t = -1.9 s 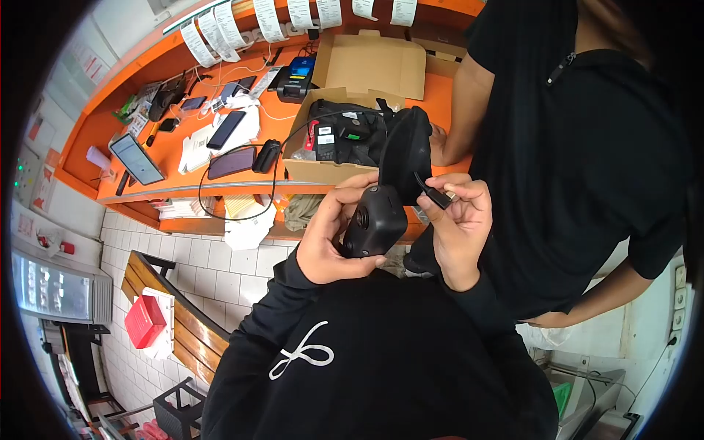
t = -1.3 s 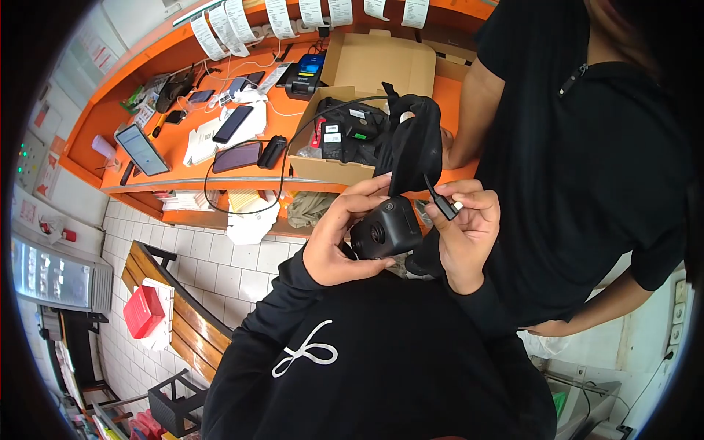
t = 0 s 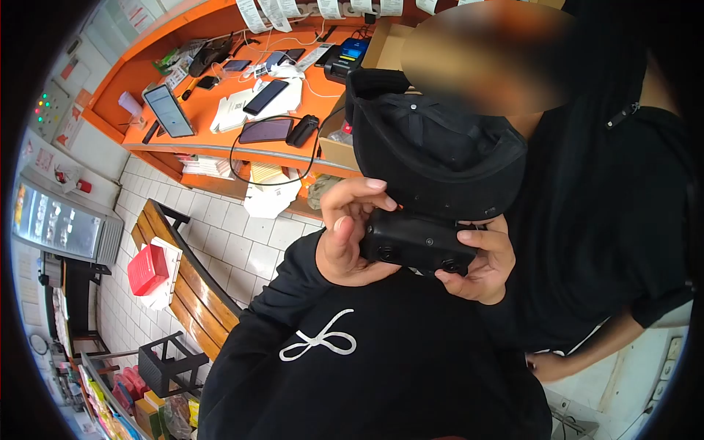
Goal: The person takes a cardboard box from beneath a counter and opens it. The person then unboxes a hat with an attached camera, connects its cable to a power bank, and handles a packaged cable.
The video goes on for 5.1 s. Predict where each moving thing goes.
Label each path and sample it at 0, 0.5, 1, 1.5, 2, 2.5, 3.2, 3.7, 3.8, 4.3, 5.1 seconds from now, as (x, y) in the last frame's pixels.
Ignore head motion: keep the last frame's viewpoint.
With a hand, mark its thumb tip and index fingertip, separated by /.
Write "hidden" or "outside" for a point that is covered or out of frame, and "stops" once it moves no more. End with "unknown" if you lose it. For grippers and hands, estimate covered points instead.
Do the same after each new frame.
black cap with attached camera: (431, 176) (425, 162) (437, 170) (393, 133) (367, 144) (354, 129) (347, 94) (337, 85) (351, 98) (380, 135) (347, 107)
long black USB cable: (280, 181) (311, 163) (248, 178) (216, 178) (227, 189) (221, 184) (210, 178) (213, 170) (218, 172) (229, 171) (210, 167)
left hand: (409, 254)/(343, 225) (399, 245)/(377, 203) (392, 245)/(424, 185) (356, 212)/(364, 134) (340, 196)/(346, 92) (297, 133)/(332, 93) (307, 138)/(314, 82) (276, 124)/(289, 83) (277, 111)/(302, 87) (331, 135)/(364, 130) (289, 139)/(321, 113)
right hand: (437, 271)/(461, 235) (431, 265)/(447, 222) (401, 241)/(431, 184) (378, 180)/(404, 145) (405, 105)/(414, 82) (404, 93)/(431, 63) (349, 133)/(351, 109) (305, 194)/(291, 172) (323, 183)/(307, 161) (342, 199)/(316, 171) (402, 209)/(388, 193)

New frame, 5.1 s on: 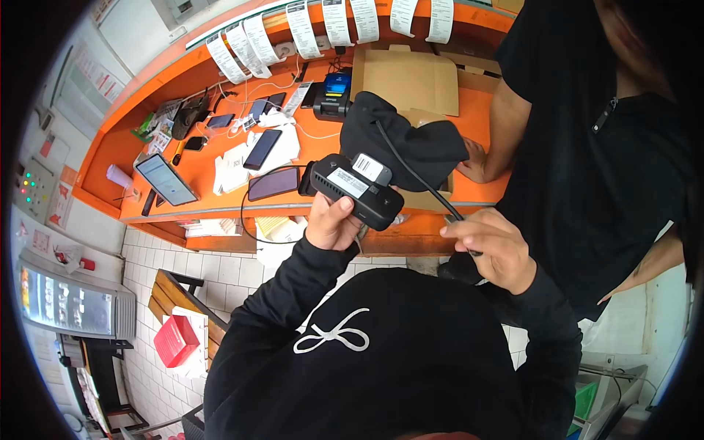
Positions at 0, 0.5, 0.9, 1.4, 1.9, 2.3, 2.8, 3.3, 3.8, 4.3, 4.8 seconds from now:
black cap with attached camera: (391, 156) (379, 148) (360, 148) (361, 152) (351, 152) (367, 155) (357, 150) (351, 142) (365, 155) (373, 179) (402, 189)
long black USB cable: (269, 242) (281, 247) (282, 250) (285, 254) (286, 254) (283, 256) (286, 250) (291, 245) (281, 243) (258, 258) (320, 258)
left hand: (347, 199)/(361, 164) (387, 206)/(382, 165) (378, 219)/(364, 178) (387, 232)/(372, 194) (394, 231)/(373, 188) (374, 216)/(361, 180) (386, 219)/(365, 184) (395, 222)/(380, 187) (398, 235)/(380, 189) (402, 260)/(359, 200) (421, 276)/(413, 243)
right hand: (463, 240)/(463, 234) (445, 247)/(442, 238) (430, 233)/(408, 210) (432, 236)/(433, 227) (421, 237)/(414, 219) (430, 246)/(434, 232) (420, 241)/(424, 226) (426, 235)/(420, 216) (415, 245)/(430, 204) (409, 273)/(411, 200) (434, 284)/(441, 219)

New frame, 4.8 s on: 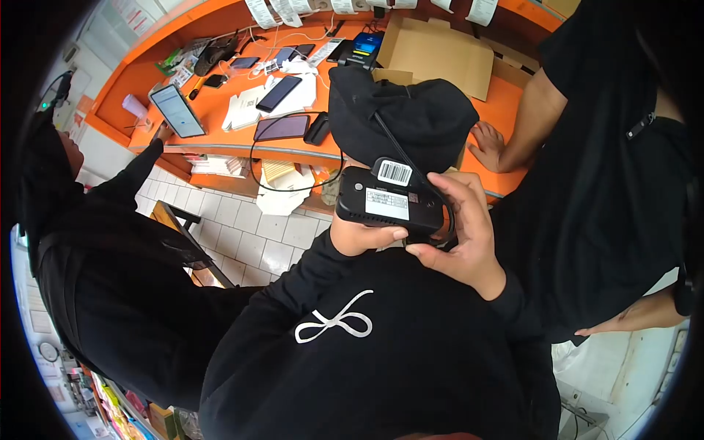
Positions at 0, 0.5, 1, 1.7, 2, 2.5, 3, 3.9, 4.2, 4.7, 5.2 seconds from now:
black cap with attached camera: (398, 137) (416, 145) (402, 101) (599, 87) (590, 79) (593, 78) hidden hidden hidden hidden hidden
long black USB cable: (295, 190) (304, 191) (308, 157) (348, 92) (367, 119) (339, 113) (390, 72) (530, 93) (506, 131) (476, 135) (448, 101)
square black device with green sticker: hidden hidden hidden (421, 119) (421, 119) (421, 119) (421, 119) (421, 119) (421, 119) (424, 109) (359, 13)
left hand: (402, 237)/(400, 198) (422, 236)/(403, 179) (406, 200)/(410, 140) (273, 136)/(269, 125) (286, 131)/(295, 122) (247, 90)/(262, 79) (292, 69)/(299, 51) (371, 122)/(396, 126) (372, 131)/(393, 126) (415, 115)/(429, 96) (321, 5)/(365, 4)
right hand: (413, 247)/(434, 177) (429, 245)/(445, 187) (445, 152)/(462, 124) (586, 142)/(617, 152) (576, 138)/(600, 156) (585, 149)/(608, 149) (463, 59)/(484, 44) (479, 110)/(482, 108) (496, 132)/(491, 125) (469, 139)/(472, 130) (443, 102)/(449, 97)

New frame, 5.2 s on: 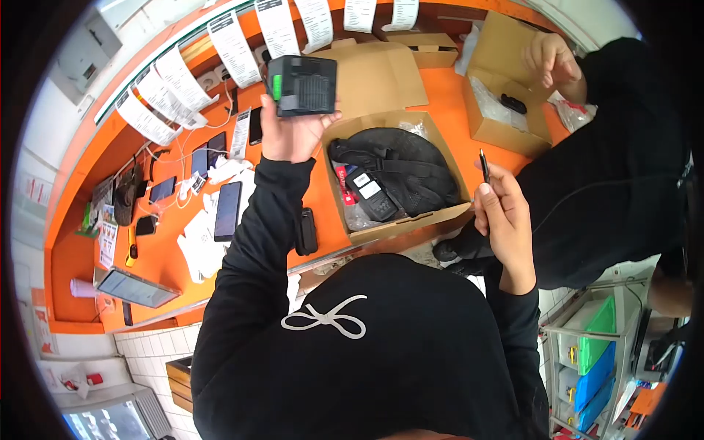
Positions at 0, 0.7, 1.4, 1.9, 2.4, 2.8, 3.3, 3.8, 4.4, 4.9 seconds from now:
long black USB cable: (486, 176) (438, 195) (462, 108) (483, 106) (474, 89) (482, 104) (465, 177) (393, 242) (362, 250) (497, 232)
square black device with green sticker: (304, 86) (396, 216) (386, 212) (407, 167) (410, 192) stops
gray power bank: (372, 195) (372, 195) (372, 195) (372, 195) (377, 194) (377, 202) (357, 152) (340, 203) (327, 213) (303, 217)
left hand: (251, 96)/(309, 69) (396, 254)/(412, 191) (384, 242)/(394, 198) (411, 192)/(411, 140) (355, 195)/(380, 174) (352, 208)/(375, 191) (366, 164)/(362, 128) (309, 188)/(354, 185) (297, 196)/(342, 189) (285, 211)/(313, 194)
right hand: (487, 183)/(479, 166) (408, 217)/(420, 198) (472, 178)/(452, 169) (504, 173)/(493, 185) (481, 155)/(478, 153) (475, 148)/(471, 145) (449, 181)/(450, 174) (382, 244)/(380, 237) (365, 255)/(359, 235) (369, 266)/(363, 248)

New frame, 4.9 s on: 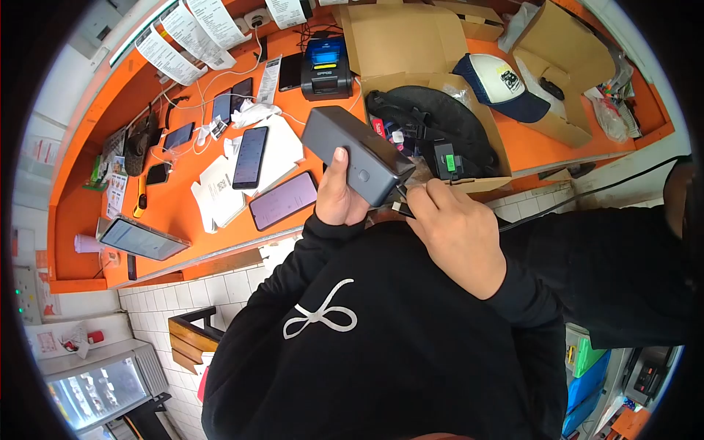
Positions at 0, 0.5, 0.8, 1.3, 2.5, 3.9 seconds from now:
long black USB cable: (561, 203) (549, 199) (576, 174) (588, 143) (591, 166) (626, 175)
square black device with green sticker: (443, 158) (443, 158) (443, 158) (443, 158) (443, 158) (439, 135)
gray power bank: (356, 156) (355, 158) (338, 152) (353, 154) (362, 155) hidden
left hand: (332, 149)/(365, 135) (327, 159)/(361, 142) (299, 154)/(336, 128) (312, 148)/(353, 131) (336, 146)/(371, 136) (409, 97)/(432, 104)
right hand: (421, 222)/(421, 199) (422, 224)/(424, 204) (483, 183)/(488, 171) (530, 152)/(528, 144) (414, 188)/(409, 169) (462, 156)/(473, 140)

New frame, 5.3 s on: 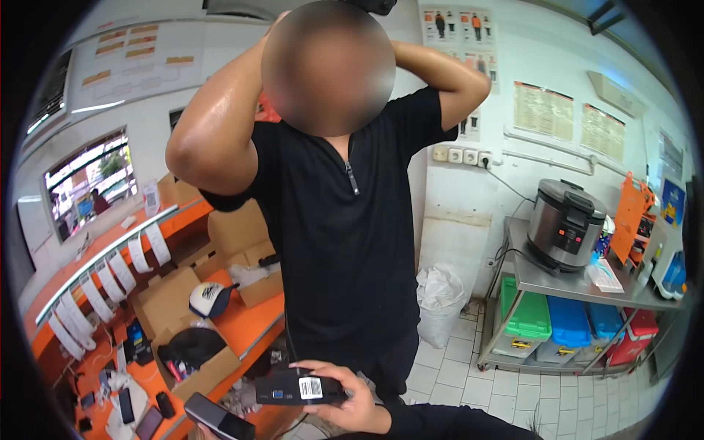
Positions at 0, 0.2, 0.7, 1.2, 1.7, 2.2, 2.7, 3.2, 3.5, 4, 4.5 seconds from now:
long black USB cable: (288, 335) (303, 337) (380, 378) (270, 319) (184, 279) (190, 275) (193, 284) (197, 297) (197, 301) (197, 306) (196, 320)
square black device with green sticker: (299, 388) (315, 388) (329, 369) (254, 303) (177, 321) (156, 324) (183, 261) (188, 283) (184, 286) (198, 298) (185, 322)
gray power bank: (219, 419) (217, 430) (222, 424) (179, 366) (151, 349) (139, 344) (128, 349) (114, 351) (133, 335) (160, 334) (157, 343)
left hand: (194, 421)/(216, 406) (191, 435)/(211, 414) (196, 430)/(212, 407) (156, 367)/(176, 346) (137, 355)/(154, 329) (135, 361)/(137, 329) (112, 356)/(115, 330) (102, 356)/(110, 336) (118, 331)/(135, 312) (147, 329)/(164, 315) (143, 348)/(154, 322)
right hand: (305, 410)/(310, 373) (327, 412)/(332, 374) (343, 395)/(348, 359) (240, 320)/(252, 304) (162, 322)/(169, 310) (160, 328)/(157, 310) (173, 278)/(176, 282) (175, 296)/(178, 295) (168, 301)/(172, 290) (184, 309)/(190, 304) (183, 330)/(185, 320)

